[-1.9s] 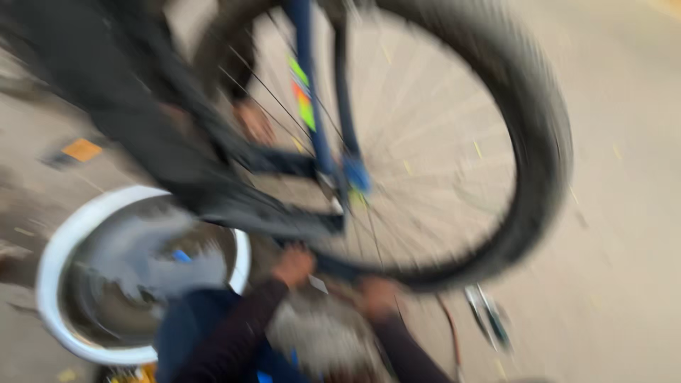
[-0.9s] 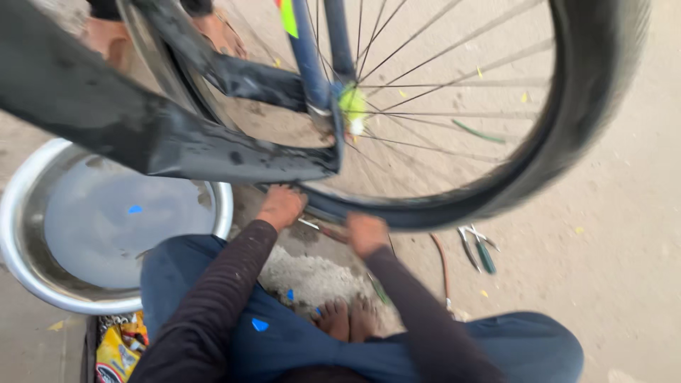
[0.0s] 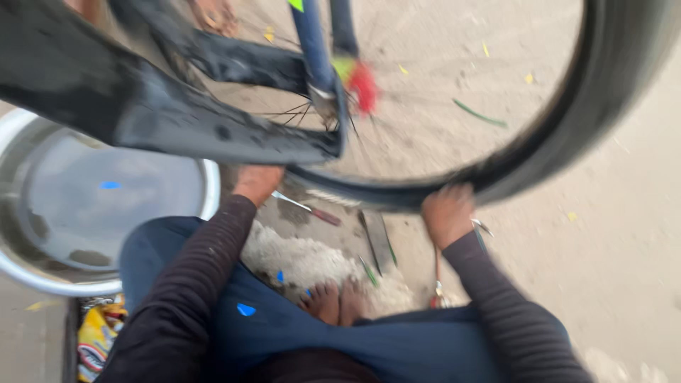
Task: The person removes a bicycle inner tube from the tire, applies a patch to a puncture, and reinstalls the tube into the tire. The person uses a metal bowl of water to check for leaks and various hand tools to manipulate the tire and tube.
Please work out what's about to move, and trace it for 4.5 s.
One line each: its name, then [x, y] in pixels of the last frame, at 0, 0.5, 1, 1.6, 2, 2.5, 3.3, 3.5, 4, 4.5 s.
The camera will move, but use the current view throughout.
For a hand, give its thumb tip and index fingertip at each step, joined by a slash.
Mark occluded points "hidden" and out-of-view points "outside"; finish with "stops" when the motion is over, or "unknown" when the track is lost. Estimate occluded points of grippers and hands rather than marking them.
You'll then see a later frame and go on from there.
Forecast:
bicycle front wheel with black tire: [388, 85] [375, 89] [373, 89] [381, 87] [377, 79] [374, 86] [396, 96] [405, 93] [431, 63] [409, 83]
left hand: [284, 170]/[286, 164] [300, 188]/[305, 181] [312, 190]/[315, 183] [296, 182]/[299, 174] [295, 192]/[301, 181] [320, 200]/[328, 183] [336, 215]/[338, 193] [340, 207]/[340, 197] [335, 198]/[340, 185] [326, 201]/[334, 173]
right hand: [421, 202]/[426, 200] [336, 204]/[338, 198] [353, 197]/[366, 191] [432, 196]/[440, 191] [356, 211]/[357, 201] [359, 207]/[367, 199] [424, 213]/[439, 200] [423, 211]/[438, 200] [386, 205]/[385, 198] [377, 207]/[395, 194]

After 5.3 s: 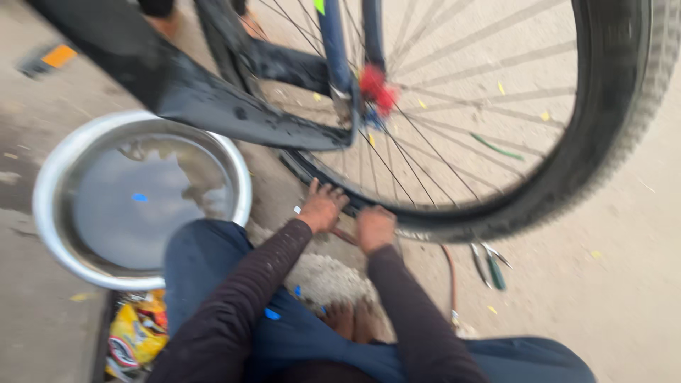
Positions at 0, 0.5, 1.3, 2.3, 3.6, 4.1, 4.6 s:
bicycle front wheel with black tire: [420, 101] [414, 105] [397, 106] [392, 86] hidden hidden hidden
left hand: [339, 222]/[349, 196] [338, 213]/[341, 201] [314, 208]/[321, 197] [343, 222]/[350, 197] unknown
right hand: [365, 220]/[369, 219] [406, 225]/[410, 225] [396, 226]/[403, 228] [405, 217]/[406, 205] unknown

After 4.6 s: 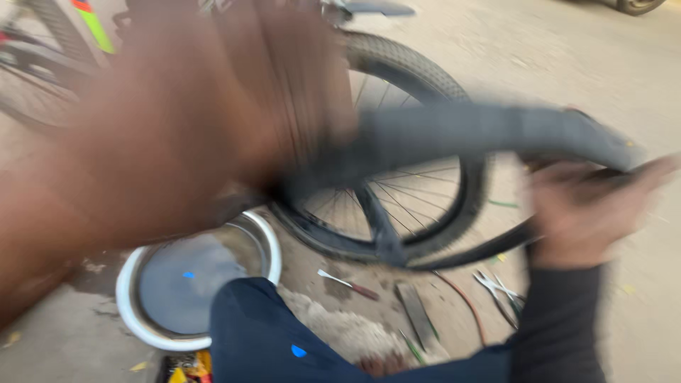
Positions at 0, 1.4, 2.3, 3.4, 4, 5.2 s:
bicycle front wheel with black tire: [383, 176] [383, 176] [383, 176] [376, 167] [403, 156] [389, 161]
black rubber inner tube: [447, 130] [411, 244] [359, 140] [438, 228] [425, 217] [427, 225]
left hand: [273, 143]/[274, 114] [243, 154]/[228, 148] [231, 154]/[227, 140] [438, 273]/[428, 248] [427, 271]/[430, 261] [453, 244]/[437, 225]
right hand: [563, 150]/[597, 111] [589, 147]/[584, 119] [518, 173]/[530, 132] [480, 249]/[470, 240] [479, 214]/[490, 217] [454, 236]/[467, 230]

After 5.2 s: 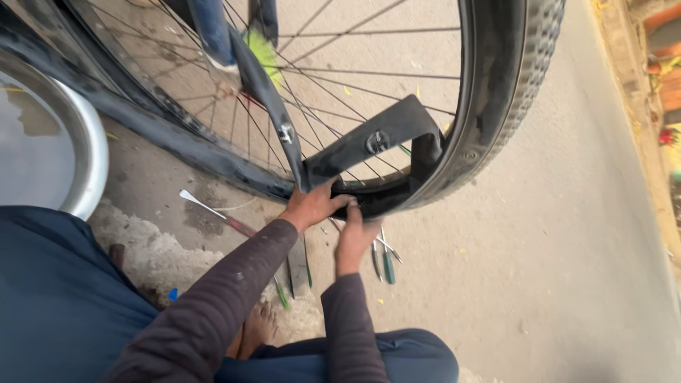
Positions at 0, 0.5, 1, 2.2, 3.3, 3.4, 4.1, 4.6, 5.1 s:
bicycle front wheel with black tire: [309, 74] [302, 75] [291, 69] [289, 79] [295, 79] [300, 73] [319, 73] [320, 74] [293, 83]
black rubber inner tube: [325, 165] [320, 169] [315, 161] [314, 164] [308, 164] [310, 160] [309, 166] [314, 169] [294, 160]
left hand: [346, 200]/[337, 171] [336, 205]/[331, 175] [328, 205]/[328, 171] [343, 187]/[340, 183] [334, 185]/[334, 177] [335, 186]/[336, 178] [340, 187]/[340, 180] [344, 190]/[342, 180] [335, 193]/[336, 167]
right hand: [353, 198]/[368, 191] [353, 199]/[363, 198] [349, 189]/[352, 186] [348, 201]/[351, 197] [343, 193]/[342, 188] [345, 193]/[344, 187] [350, 195]/[348, 187] [353, 197]/[354, 190] [335, 207]/[340, 198]

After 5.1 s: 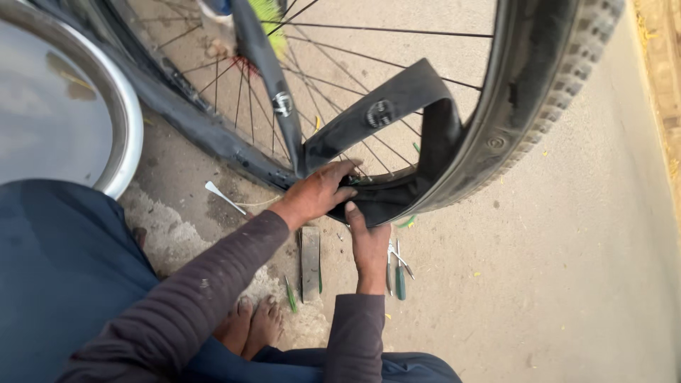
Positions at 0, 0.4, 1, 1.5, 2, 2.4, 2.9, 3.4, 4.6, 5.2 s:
bicycle front wheel with black tire: [319, 69] [310, 51] [329, 130] [295, 54] [282, 32] stops
black rubber inner tube: [314, 151] [319, 150] [300, 168] [311, 162] [306, 167] stops
small metal valve nut: hidden hidden hidden hidden [301, 237] [312, 216] [340, 167] [336, 171] stops
left hand: [352, 192]/[356, 164] [362, 195]/[352, 173] [345, 196]/[359, 172] [334, 203]/[337, 167] [302, 241]/[312, 224] [313, 217]/[317, 211] [342, 162]/[347, 165] [337, 165]/[340, 165] [342, 169]/[343, 169] [335, 170]/[343, 168]
right hand: [352, 206]/[357, 197] [351, 202]/[357, 197] [362, 242]/[355, 244] [321, 218]/[325, 222] [308, 233]/[304, 233] [331, 244]/[326, 242] [272, 288]/[278, 288] [268, 288]/[275, 290] [265, 293]/[273, 295] [262, 295]/[271, 296]

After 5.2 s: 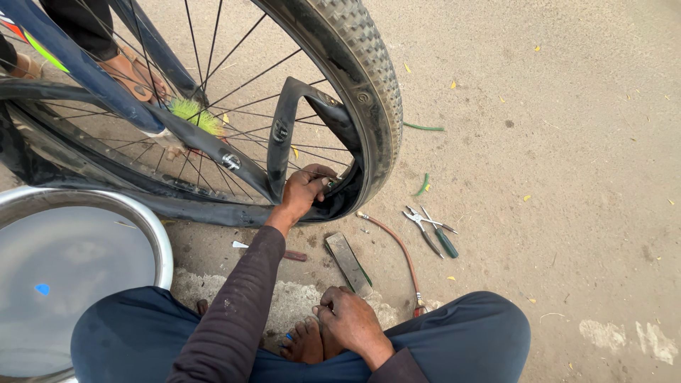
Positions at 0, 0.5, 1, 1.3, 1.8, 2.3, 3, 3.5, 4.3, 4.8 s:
left hand: [327, 180]/[334, 174] [328, 180]/[332, 178] [331, 176]/[328, 181] [325, 181]/[332, 178] [325, 181]/[323, 186] [325, 177]/[324, 179] [322, 185]/[321, 168] [316, 189]/[324, 171] [322, 185]/[328, 169] [331, 184]/[324, 192]
right hand: [316, 311]/[327, 309] [315, 313]/[325, 310] [314, 314]/[325, 312] [313, 315]/[324, 313] [313, 316]/[323, 314] [313, 317]/[322, 315] [313, 320]/[322, 319] [312, 320]/[322, 315] [316, 325]/[325, 320] [315, 327]/[325, 323]

